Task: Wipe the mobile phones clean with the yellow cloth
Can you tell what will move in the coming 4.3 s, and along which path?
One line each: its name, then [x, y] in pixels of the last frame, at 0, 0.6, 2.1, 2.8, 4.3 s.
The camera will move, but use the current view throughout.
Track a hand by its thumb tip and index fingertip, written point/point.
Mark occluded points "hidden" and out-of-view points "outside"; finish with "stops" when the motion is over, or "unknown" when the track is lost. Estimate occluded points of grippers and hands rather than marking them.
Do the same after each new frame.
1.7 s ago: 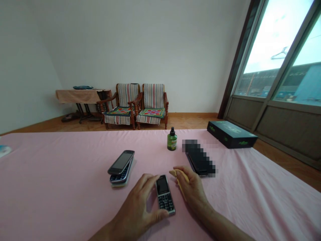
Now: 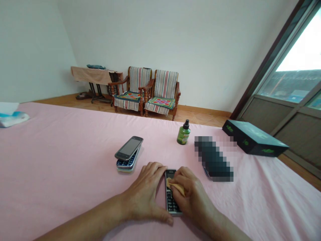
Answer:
yellow cleaning cloth: [175, 185] [167, 188] [165, 188] [174, 173] [172, 169]
left hand: [173, 221]/[172, 173] [173, 220]/[171, 177] [174, 222]/[171, 173] [175, 220]/[170, 170] [176, 219]/[169, 167]
right hand: [173, 186]/[173, 196] [171, 188]/[168, 196] [171, 190]/[164, 195] [178, 178]/[168, 176] [178, 174]/[168, 172]

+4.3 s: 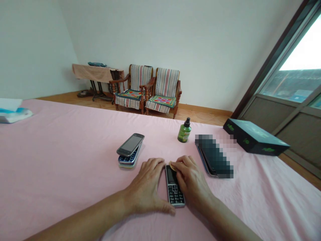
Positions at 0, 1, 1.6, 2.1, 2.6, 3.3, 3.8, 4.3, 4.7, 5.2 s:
yellow cleaning cloth: [173, 166] [182, 176] [175, 168] [166, 179] [171, 190] [176, 183] [177, 183] [181, 182] [180, 184] [187, 199]
right hand: [178, 170]/[168, 168] [182, 175]/[179, 181] [178, 167]/[172, 168] [176, 186]/[164, 186] [180, 191]/[173, 199] [183, 186]/[176, 190] [184, 186]/[176, 188] [187, 185]/[183, 189] [186, 187]/[183, 194] [184, 188]/[181, 196]

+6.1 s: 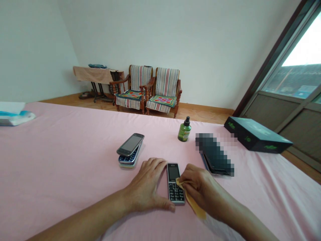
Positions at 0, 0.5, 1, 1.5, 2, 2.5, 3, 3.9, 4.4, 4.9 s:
yellow cleaning cloth: [192, 202] [177, 183] [189, 201] [175, 184] [174, 192] [170, 188] [190, 212] [185, 210] [197, 211] [194, 204]
right hand: [186, 186]/[182, 194] [181, 184]/[178, 192] [181, 184]/[177, 191] [178, 184]/[175, 193] [180, 190]/[179, 201] [178, 190]/[173, 198] [181, 192]/[179, 200] [180, 193]/[176, 202] [192, 192]/[184, 198] [188, 188]/[182, 195]

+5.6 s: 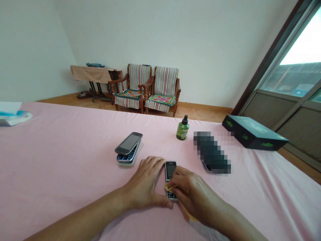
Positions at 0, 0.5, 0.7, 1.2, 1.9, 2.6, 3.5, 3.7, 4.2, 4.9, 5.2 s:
yellow cleaning cloth: [171, 188] [168, 188] [168, 189] [196, 207] [186, 210] [194, 212] [169, 189] [168, 189] [187, 192] [187, 191] [182, 195]
left hand: [174, 206]/[170, 163] [174, 207]/[170, 163] [173, 207]/[170, 164] [173, 206]/[169, 163] [173, 206]/[170, 164] [173, 207]/[170, 164] [173, 206]/[170, 163] [173, 206]/[171, 164] [168, 200]/[167, 159] stops
right hand: [177, 190]/[172, 198] [175, 191]/[170, 198] [175, 191]/[168, 197] [191, 188]/[182, 192] [179, 192]/[177, 202] [190, 194]/[180, 199] [176, 192]/[170, 200] [176, 192]/[169, 199] [181, 177]/[176, 181] [186, 185]/[179, 189] [184, 190]/[174, 196]

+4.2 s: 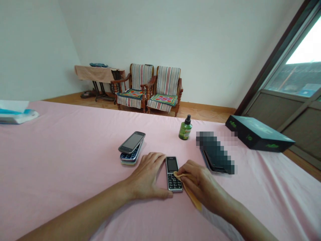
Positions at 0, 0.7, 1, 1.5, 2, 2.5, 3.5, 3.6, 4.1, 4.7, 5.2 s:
yellow cleaning cloth: [190, 191] [189, 191] [185, 194] [180, 188] [176, 195] [167, 179] [172, 190] [175, 191] [170, 191] [174, 192] [190, 183]
right hand: [184, 177]/[178, 180] [189, 185]/[182, 188] [187, 190]/[177, 195] [181, 183]/[172, 187] [184, 194]/[175, 200] [176, 183]/[165, 185] [182, 194]/[175, 202] [185, 195]/[179, 204] [181, 196]/[177, 204] [185, 196]/[182, 203] [196, 187]/[190, 190]

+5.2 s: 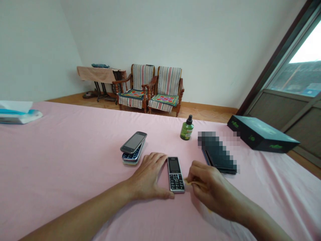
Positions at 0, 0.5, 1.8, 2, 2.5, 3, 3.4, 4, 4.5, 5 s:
yellow cleaning cloth: [192, 183] [188, 188] [179, 160] [179, 160] [177, 189] [170, 157] [167, 174] [177, 181] stops
right hand: [198, 187]/[192, 190] [188, 180]/[180, 181] [179, 156]/[174, 158] [179, 157]/[174, 159] [184, 189]/[174, 193] [173, 158]/[167, 160] [173, 177]/[164, 181] [183, 188]/[172, 189] [183, 186]/[173, 188] [184, 185]/[175, 188]

